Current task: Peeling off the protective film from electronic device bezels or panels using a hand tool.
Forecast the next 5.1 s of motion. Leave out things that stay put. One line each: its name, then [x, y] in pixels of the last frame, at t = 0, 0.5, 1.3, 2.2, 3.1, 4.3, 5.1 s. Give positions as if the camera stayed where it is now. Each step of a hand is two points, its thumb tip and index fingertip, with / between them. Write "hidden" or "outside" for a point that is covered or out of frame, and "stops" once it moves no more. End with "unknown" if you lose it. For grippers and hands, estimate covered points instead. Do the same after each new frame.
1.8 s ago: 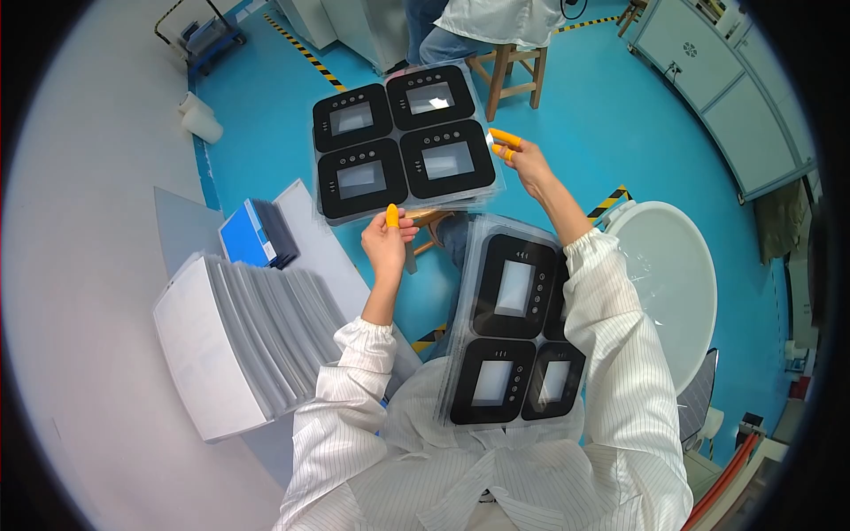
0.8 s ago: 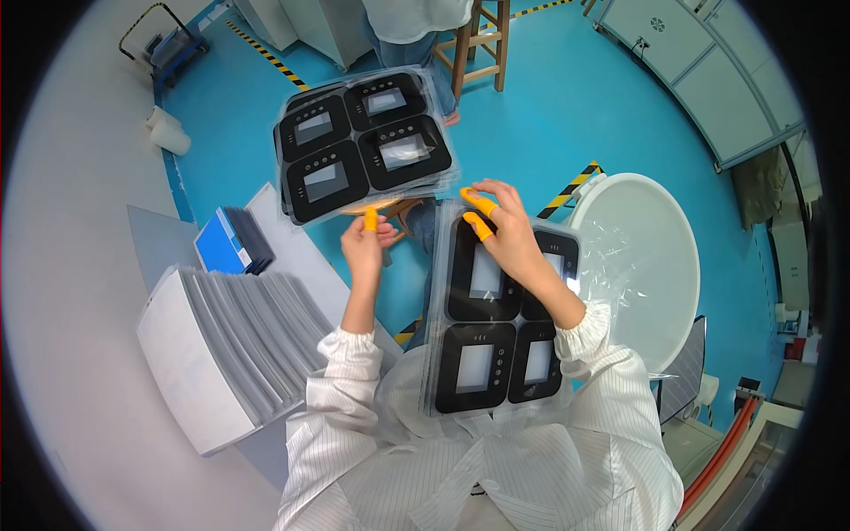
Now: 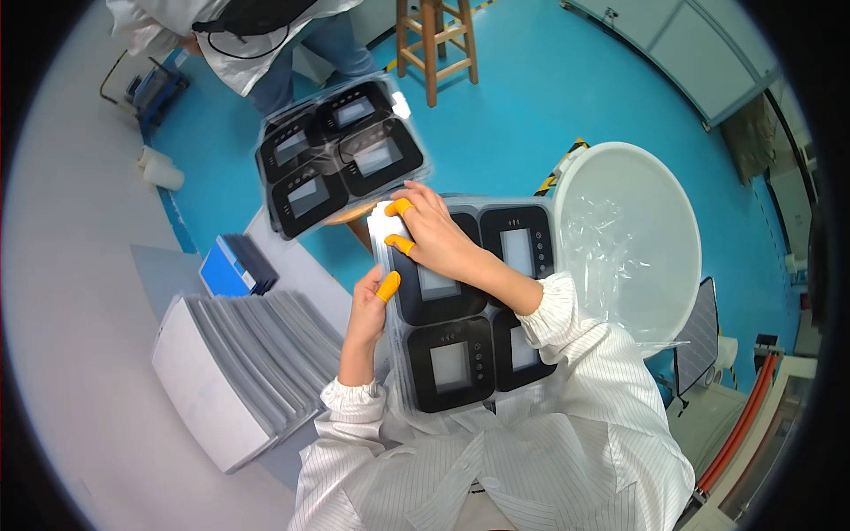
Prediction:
clear sheet of four black bezels: [489, 311] [483, 315] [482, 315] [475, 315] [478, 318] [349, 194] [315, 117]
clear protective film: hidden hidden hidden [446, 311] [459, 310] [608, 218] [616, 260]
left hand: [399, 279]/[403, 272] [375, 272]/[362, 254] [392, 273]/[388, 253] [380, 276]/[378, 259] [382, 271]/[381, 258] [200, 205]/[210, 194] [247, 189]/[246, 178]
right hand: [395, 242]/[396, 214] [390, 246]/[394, 215] [405, 251]/[378, 234] [404, 259]/[399, 247] [395, 245]/[388, 232] [694, 223]/[688, 219] [609, 266]/[605, 264]

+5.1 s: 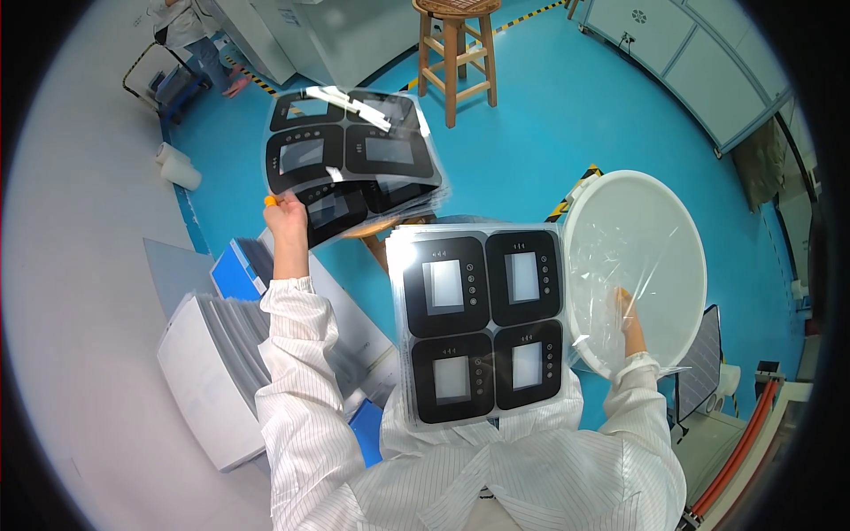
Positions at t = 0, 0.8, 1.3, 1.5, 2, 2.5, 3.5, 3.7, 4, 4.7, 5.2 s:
clear sheet of four black bezels: [345, 130] [346, 158] [350, 156] [350, 156] [350, 156] [350, 156] [350, 156] [350, 156] [350, 156] hidden hidden
clear sheet of four black bezels: [491, 329] [491, 329] [491, 329] [491, 329] [491, 329] [491, 329] [489, 329] [489, 331] [419, 279] [307, 93] [341, 125]
clear protective film: [624, 285] [608, 296] [608, 296] hidden hidden hidden hidden hidden hidden hidden hidden
clear protective film: hidden hidden hidden hidden hidden hidden [480, 319] [483, 323] [455, 279] [648, 276] [615, 285]
left hand: [270, 194]/[270, 183] [286, 228]/[273, 225] [287, 228]/[270, 224] [285, 227]/[267, 221] [390, 270]/[389, 239] [397, 278]/[402, 258] [394, 267]/[398, 255] [393, 247]/[406, 245] [300, 213]/[318, 216] [242, 191]/[248, 172] [275, 207]/[280, 188]
right hand: [617, 292]/[613, 290] [642, 277]/[651, 268] [619, 236]/[622, 227] [571, 219]/[568, 202] [430, 249]/[418, 228] [413, 250]/[406, 228] [421, 264]/[415, 254] [438, 287]/[428, 280] [535, 297]/[530, 300] [715, 270]/[725, 275] [634, 274]/[630, 270]

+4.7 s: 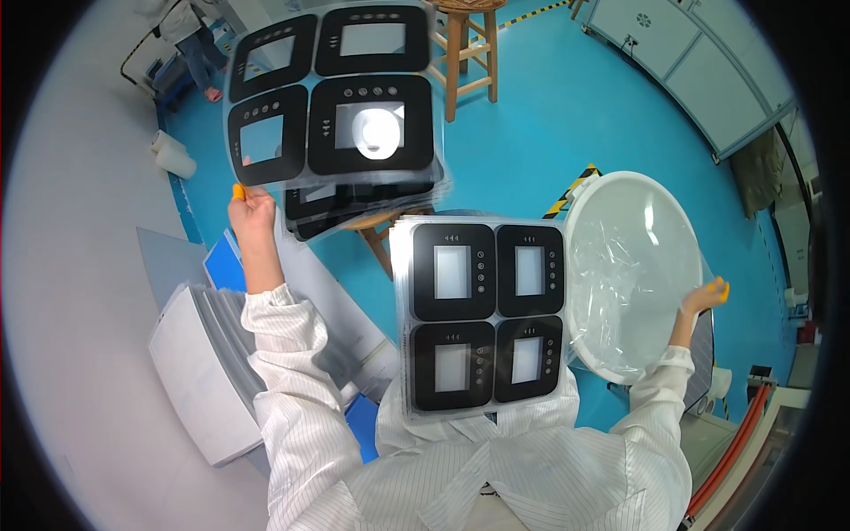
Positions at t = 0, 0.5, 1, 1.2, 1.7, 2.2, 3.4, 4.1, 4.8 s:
clear sheet of four black bezels: [312, 80] [346, 114] [354, 137] stops
clear sheet of four black bezels: [495, 319] [495, 319] [495, 319] [495, 319] [495, 319] [495, 319] [494, 327] [485, 338] [492, 329]
clear protective film: [651, 279] [618, 286] [614, 288] [614, 288] hidden hidden hidden hidden hidden
left hand: [243, 178]/[249, 159] [276, 195]/[282, 176] [282, 211]/[289, 193] [288, 211]/[283, 204] [312, 217]/[299, 196] [396, 257]/[404, 233] unknown
right hand: [718, 276]/[728, 282] [637, 275]/[633, 271] [672, 238]/[666, 230] [667, 222]/[660, 213] [547, 218]/[538, 206] [441, 231]/[440, 216] [434, 263]/[422, 240] [432, 292]/[432, 285] [448, 279]/[440, 271]

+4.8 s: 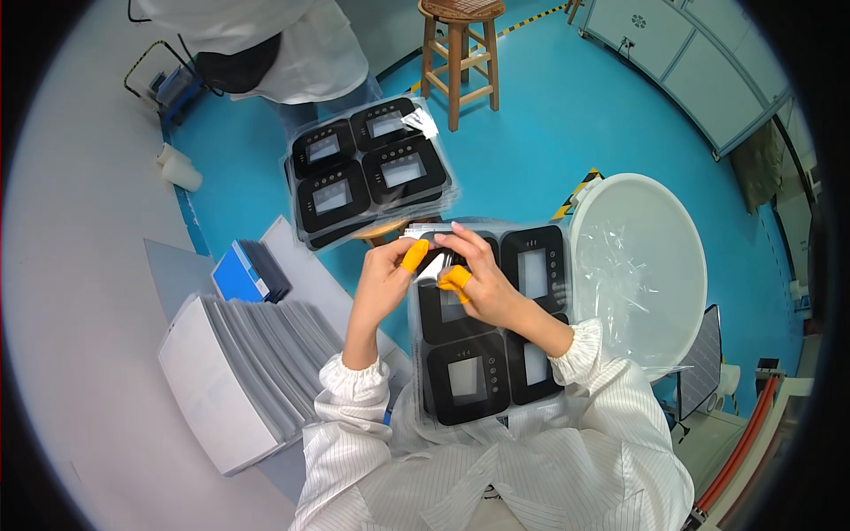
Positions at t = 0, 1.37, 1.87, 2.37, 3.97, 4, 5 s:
clear sheet of four black bezels: [502, 329] [331, 129] [354, 134] [350, 154] stops
clear protective film: [491, 321] [616, 285] [616, 290] [616, 290] hidden hidden hidden
left hand: [417, 255]/[426, 241] [267, 218]/[271, 201] [284, 212]/[290, 196] [295, 231]/[270, 229] [405, 274]/[412, 248] [405, 275]/[411, 247] [408, 282]/[415, 255]
right hand: [458, 282]/[451, 275] [630, 292]/[626, 285] [682, 285]/[678, 273] [668, 229]/[664, 211] [441, 276]/[425, 247] [442, 272]/[426, 243] [445, 258]/[435, 230]

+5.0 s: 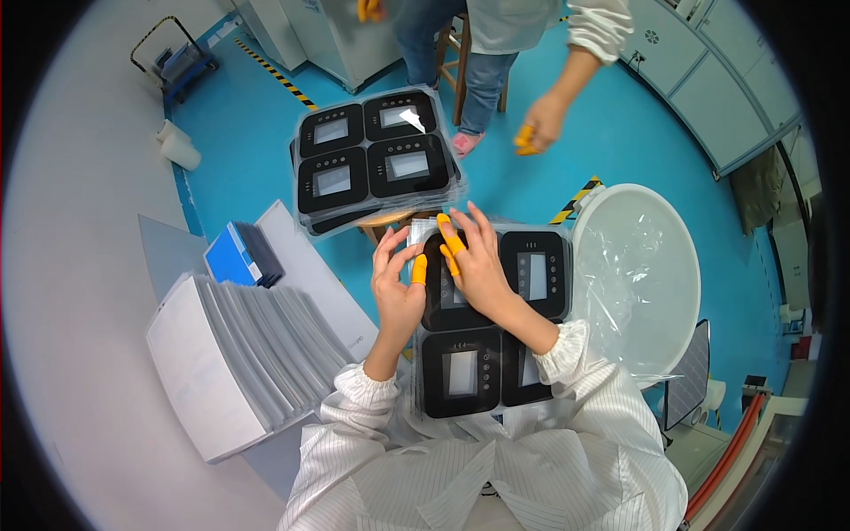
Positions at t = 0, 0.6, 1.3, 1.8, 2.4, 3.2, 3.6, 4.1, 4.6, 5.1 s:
clear sheet of four black bezels: [502, 329] [502, 329] [502, 329] [481, 344] [494, 347] [327, 134] [375, 136] [369, 154] stops
clear protective film: hidden hidden hidden [477, 334] [484, 334] [659, 283] [628, 290] [611, 290] [611, 290] hidden
left hand: [412, 277]/[422, 250] [415, 279]/[423, 257] [418, 300]/[424, 288] [417, 295]/[418, 285] [420, 252]/[433, 259] [248, 181]/[255, 168] [303, 208]/[306, 195] [315, 241]/[300, 231] [409, 267]/[420, 243] [425, 260]/[430, 250]
right hand: [451, 255]/[444, 226] [461, 265]/[456, 245] [451, 273]/[454, 264] [453, 291]/[454, 285] [463, 297]/[470, 277] [711, 276]/[710, 266] [612, 306]/[623, 291] [640, 242]/[638, 236] [446, 241]/[437, 216] [449, 249]/[435, 221]

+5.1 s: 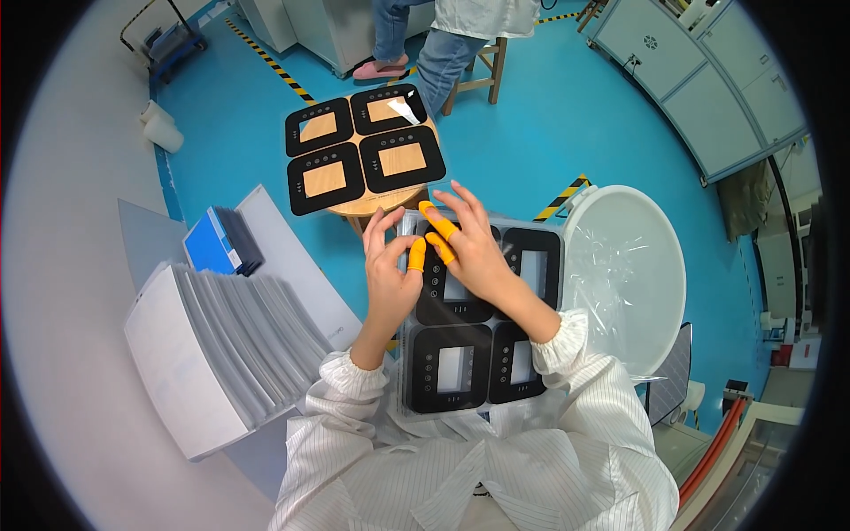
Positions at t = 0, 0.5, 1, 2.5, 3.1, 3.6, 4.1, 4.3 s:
clear sheet of four black bezels: [493, 324] [492, 325] [479, 320] [360, 139] [341, 165] stops
clear protective film: hidden [486, 318] [474, 300] [603, 292] hidden hidden hidden hidden
left hand: [413, 252]/[419, 243] [415, 259]/[420, 247] [381, 205]/[404, 210] [274, 199]/[265, 189] [375, 227]/[362, 211] [419, 230]/[404, 202] [405, 236]/[388, 207] [390, 239]/[372, 213]
right hand: [438, 243]/[426, 212] [441, 240]/[440, 226] [463, 283]/[464, 284] [664, 299]/[665, 289] [498, 222]/[491, 208] [438, 183]/[435, 174] [416, 183]/[419, 175] [401, 188]/[402, 181]

